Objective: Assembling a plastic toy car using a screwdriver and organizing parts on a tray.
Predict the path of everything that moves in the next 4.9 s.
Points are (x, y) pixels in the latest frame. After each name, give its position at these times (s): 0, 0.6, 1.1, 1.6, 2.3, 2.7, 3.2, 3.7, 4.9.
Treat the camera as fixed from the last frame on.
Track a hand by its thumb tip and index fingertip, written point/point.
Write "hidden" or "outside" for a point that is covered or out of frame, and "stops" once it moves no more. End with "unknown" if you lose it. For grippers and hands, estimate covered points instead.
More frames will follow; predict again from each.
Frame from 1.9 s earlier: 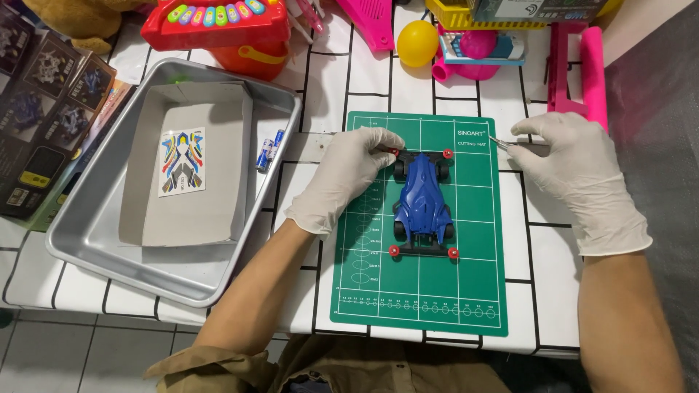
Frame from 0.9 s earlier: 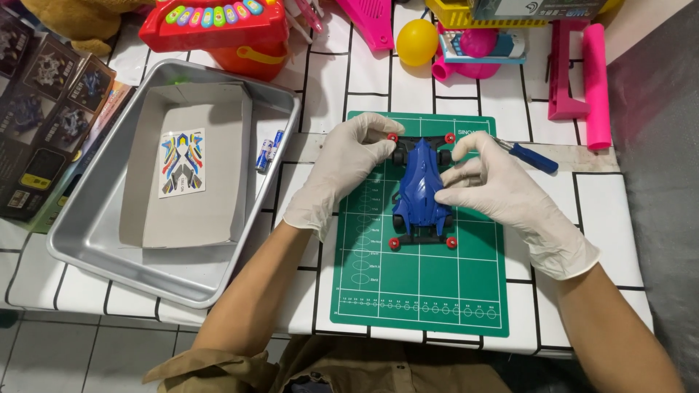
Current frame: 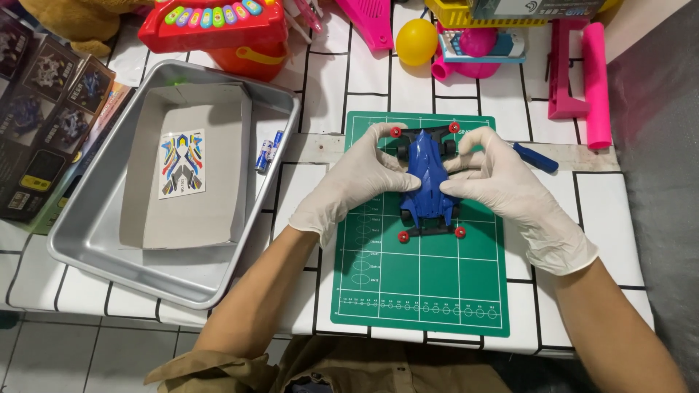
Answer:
blue toy car: (426, 179) (428, 174) (406, 151) (370, 105) (309, 59) (326, 67) (386, 103) (435, 129) (454, 120)
box lid with blue car picture: (535, 8) (535, 8) (535, 8) (535, 8) (424, 143) (399, 194) (489, 221) stops
grey cardboard box base: (187, 166) (187, 166) (187, 166) (187, 166) (187, 166) (187, 166) (187, 166) (187, 166) (173, 143)
left hand: (423, 188)/(404, 134) (429, 185)/(418, 170) (407, 155)/(396, 141) (367, 101)/(371, 88) (290, 64)/(289, 50) (312, 71)/(311, 48) (380, 107)/(379, 90) (363, 150)/(356, 124) (98, 166)/(126, 152)
right hand: (445, 192)/(461, 152) (447, 188)/(465, 149) (517, 97)/(529, 82) unknown

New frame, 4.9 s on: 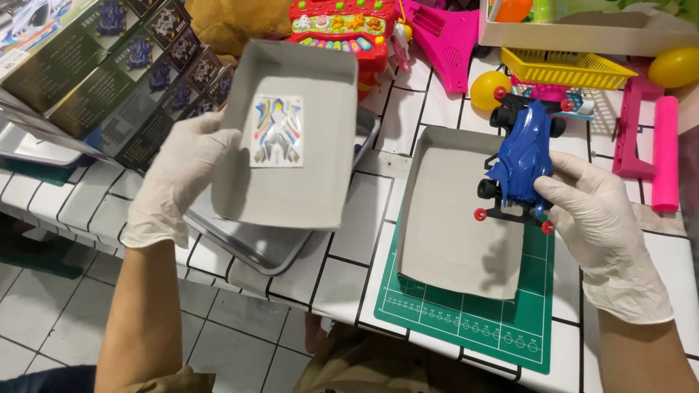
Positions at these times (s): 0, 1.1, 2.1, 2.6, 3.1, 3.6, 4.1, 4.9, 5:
blue toy car: (522, 156) (503, 184) (451, 198) (452, 197) (448, 202) stops
box lid with blue car picture: (461, 214) (461, 214) (461, 214) (461, 214) (461, 214) (560, 230) (566, 233) stops
grey cardboard box base: (287, 135) (443, 225) (439, 227) (440, 225) (437, 226) stops
left hand: (234, 141)/(251, 136) (394, 210)/(407, 196) (409, 241)/(403, 182) (406, 242)/(402, 181) (404, 231)/(401, 186) (424, 232)/(415, 184) (437, 242)/(431, 194) (446, 240)/(452, 194) (447, 239)/(452, 194)
right hand: (537, 181)/(527, 151) (513, 201)/(510, 168) (448, 206)/(470, 178) (456, 205)/(474, 194) (551, 190)/(550, 171) (601, 239)/(628, 203) (601, 235)/(622, 206) (601, 239)/(615, 208) (602, 237)/(616, 206)

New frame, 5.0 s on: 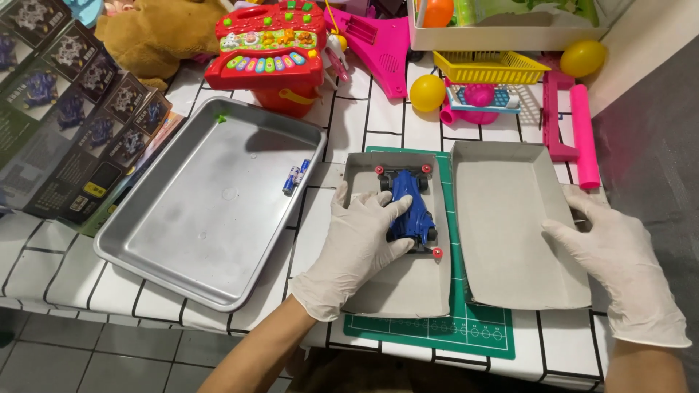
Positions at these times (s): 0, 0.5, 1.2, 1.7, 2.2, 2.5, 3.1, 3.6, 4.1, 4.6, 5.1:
box lid with blue car picture: (517, 225) (516, 225) (578, 195) (537, 216) (409, 216) (402, 251) (397, 233) (402, 226) (408, 226) stops
left hand: (409, 243)/(408, 197) (414, 246)/(405, 194) (407, 185)/(411, 151) (418, 160)/(427, 143) (336, 137)/(350, 120) (345, 169)/(340, 137) (363, 164)/(356, 139) (371, 159)/(352, 136) (379, 139)/(369, 143) (381, 131)/(365, 140) (387, 138)/(379, 145)
right hand: (547, 220)/(555, 190) (558, 218)/(555, 203) (599, 184)/(603, 171) (490, 173)/(480, 168) (578, 182)/(514, 141) (471, 228)/(469, 169) (450, 205)/(450, 168) (440, 192)/(455, 162) (438, 196)/(455, 165) (440, 193)/(454, 166) (444, 193)/(460, 165)

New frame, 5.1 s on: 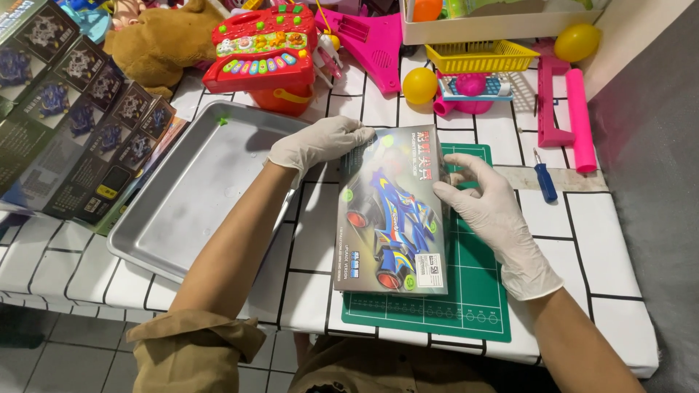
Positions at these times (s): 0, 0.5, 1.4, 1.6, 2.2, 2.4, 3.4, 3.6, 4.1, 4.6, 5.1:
box lid with blue car picture: (391, 210) (395, 209) (394, 214) (393, 214) (394, 217) (392, 221) (387, 228) (388, 228) (387, 232) (386, 229) (398, 218)
left hand: (376, 133)/(371, 142) (377, 137)/(372, 144) (445, 135)/(426, 145) (447, 138)/(427, 146) (440, 138)/(437, 142) (438, 140)/(442, 139) (449, 163)/(426, 163) (445, 159)/(425, 157) (419, 179)/(410, 140) (371, 229)/(332, 192) (358, 231)/(350, 205)
right hand: (431, 183)/(448, 156) (430, 180)/(447, 152) (430, 185)/(442, 160) (430, 186)/(441, 161) (430, 186)/(438, 160) (427, 188)/(434, 161) (420, 191)/(431, 166) (416, 192)/(429, 172) (422, 196)/(424, 165) (420, 204)/(431, 181) (431, 200)/(430, 185)

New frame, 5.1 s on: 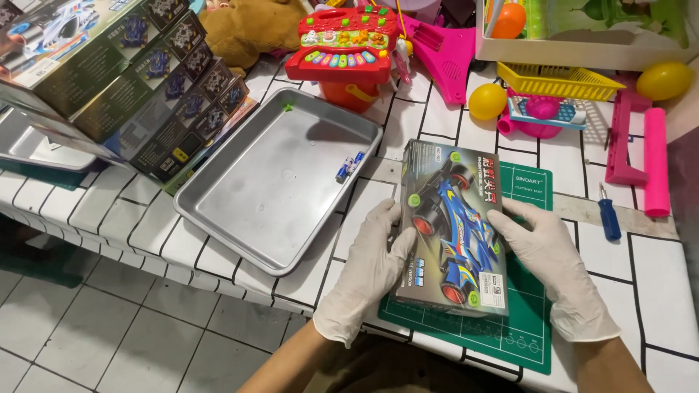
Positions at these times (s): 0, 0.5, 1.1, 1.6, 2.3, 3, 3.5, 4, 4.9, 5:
box lid with blue car picture: (453, 226) (474, 164) (497, 113) (543, 82) outside hidden hidden hidden hidden hidden
left hand: (416, 230)/(407, 205) (420, 206)/(417, 199) (425, 205)/(414, 199) (431, 187)/(421, 185) (252, 127)/(343, 148) outside unknown
right hand: (490, 213)/(489, 199) (502, 204)/(507, 181) (513, 229)/(517, 200) (518, 197)/(508, 192) (377, 336)/(433, 300) outside unknown

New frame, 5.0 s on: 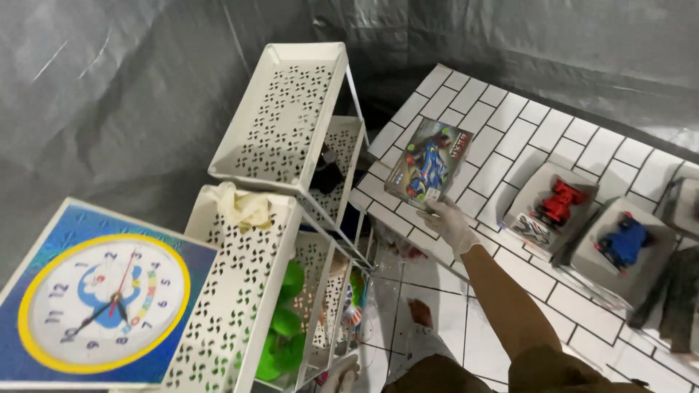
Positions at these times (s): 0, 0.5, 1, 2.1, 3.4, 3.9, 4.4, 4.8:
box lid with blue car picture: (429, 164) (436, 108) (441, 105) (412, 193) hidden hidden hidden hidden
left hand: (351, 371)/(355, 357) (363, 295)/(365, 292) (371, 296)/(373, 287) outside unknown
right hand: (427, 199)/(429, 192) (426, 153)/(429, 152) (433, 146)/(432, 151) (401, 374)/(386, 368) unknown

